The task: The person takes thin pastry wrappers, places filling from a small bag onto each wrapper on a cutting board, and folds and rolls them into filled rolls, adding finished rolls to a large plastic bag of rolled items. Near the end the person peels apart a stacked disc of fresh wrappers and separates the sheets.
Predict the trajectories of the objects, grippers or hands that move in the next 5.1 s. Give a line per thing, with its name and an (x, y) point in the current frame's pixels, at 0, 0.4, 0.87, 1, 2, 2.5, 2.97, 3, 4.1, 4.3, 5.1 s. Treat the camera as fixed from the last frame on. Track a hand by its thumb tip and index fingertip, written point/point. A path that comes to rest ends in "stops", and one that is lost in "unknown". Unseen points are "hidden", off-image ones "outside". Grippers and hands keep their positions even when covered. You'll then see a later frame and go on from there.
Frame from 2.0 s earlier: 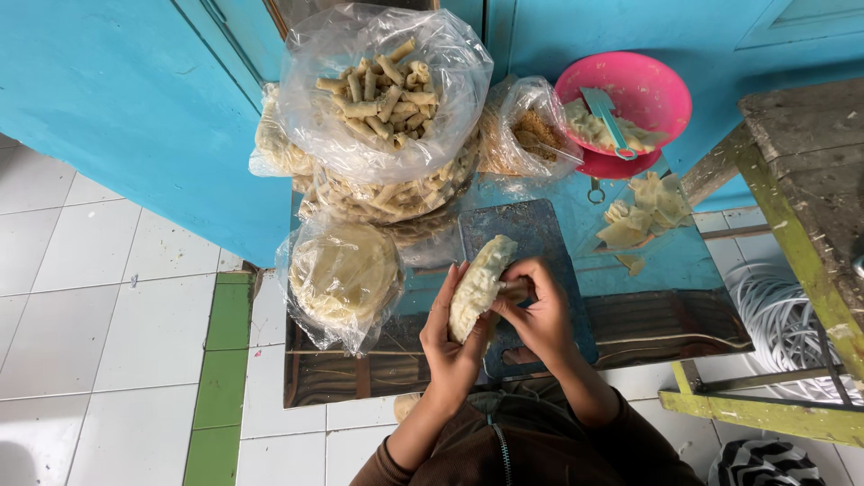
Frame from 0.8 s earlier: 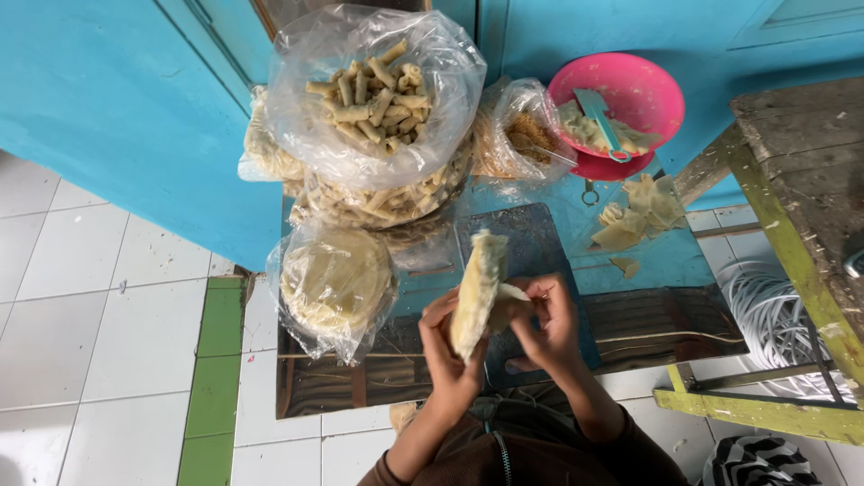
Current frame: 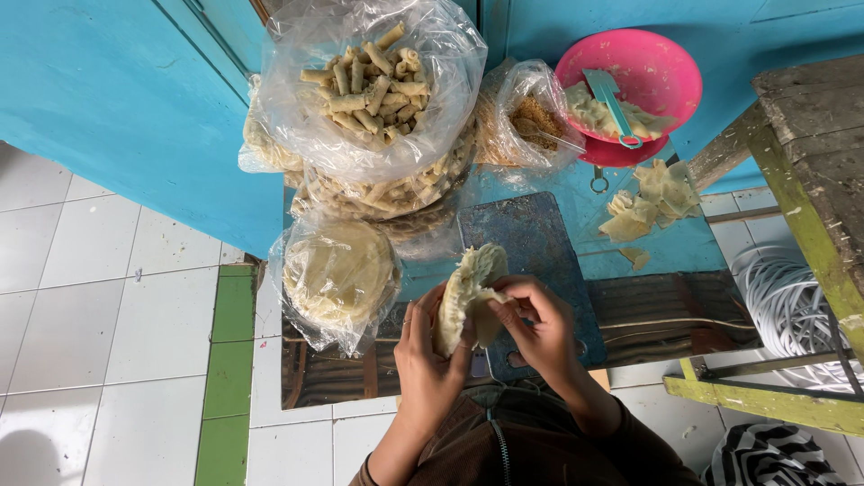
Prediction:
stack of round pastry wrappers: (467, 296) (468, 299) (453, 308) (463, 313) (425, 329) (435, 314) (430, 311) (430, 311) (444, 289) stops
single thin round pastry wrapper: hidden hidden hidden hidden (480, 312) (597, 242) (533, 274) (533, 273) (517, 274) stops
left hand: (467, 323)/(442, 284) (475, 322)/(446, 285) (448, 326)/(428, 290) (467, 338)/(439, 291) (414, 326)/(395, 296) (399, 323)/(399, 307) (391, 328)/(393, 308) (391, 327)/(393, 307) (417, 329)/(409, 293) (417, 330)/(402, 292) (436, 334)/(413, 294)
right hand: (493, 306)/(498, 293) (491, 312)/(493, 300) (489, 323)/(498, 309) (488, 324)/(497, 303) (514, 309)/(509, 305) (596, 233)/(600, 223) (540, 232)/(538, 223) (541, 230)/(538, 221) (435, 342)/(436, 327) (437, 342)/(439, 331) (447, 333)/(450, 328)

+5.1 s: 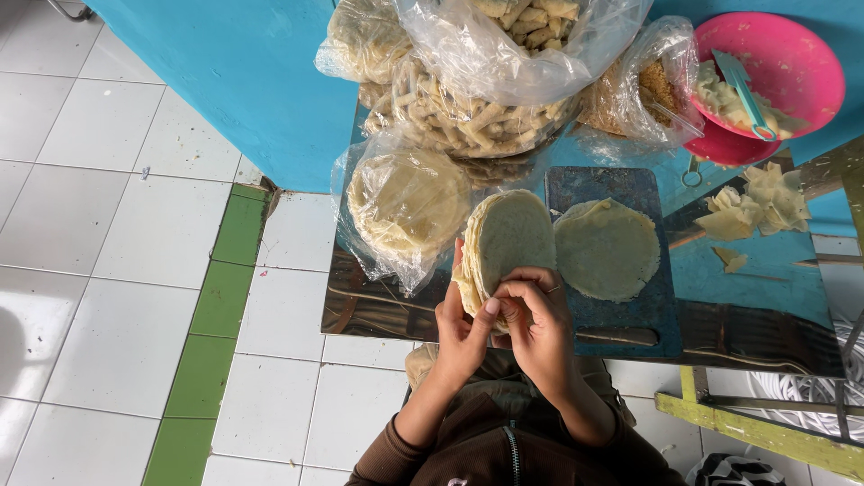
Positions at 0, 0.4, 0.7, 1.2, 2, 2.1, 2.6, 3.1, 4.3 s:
stack of round pastry wrappers: (506, 250) (508, 253) (507, 253) (503, 255) (500, 281) (502, 284) (505, 300) (495, 298) (468, 308)
left hand: (484, 296)/(464, 250) (476, 302)/(464, 253) (477, 300)/(445, 246) (500, 298)/(458, 246) (485, 315)/(458, 276) (491, 325)/(460, 269) (531, 345)/(485, 290) (486, 336)/(477, 282) (468, 355)/(440, 281)
right hand: (496, 297)/(501, 293) (499, 300)/(501, 294) (513, 294)/(510, 288) (527, 270)/(533, 263) (543, 301)/(545, 291) (534, 311)/(541, 301) (528, 324)/(540, 323) (511, 314)/(519, 298) (490, 335)/(502, 326)

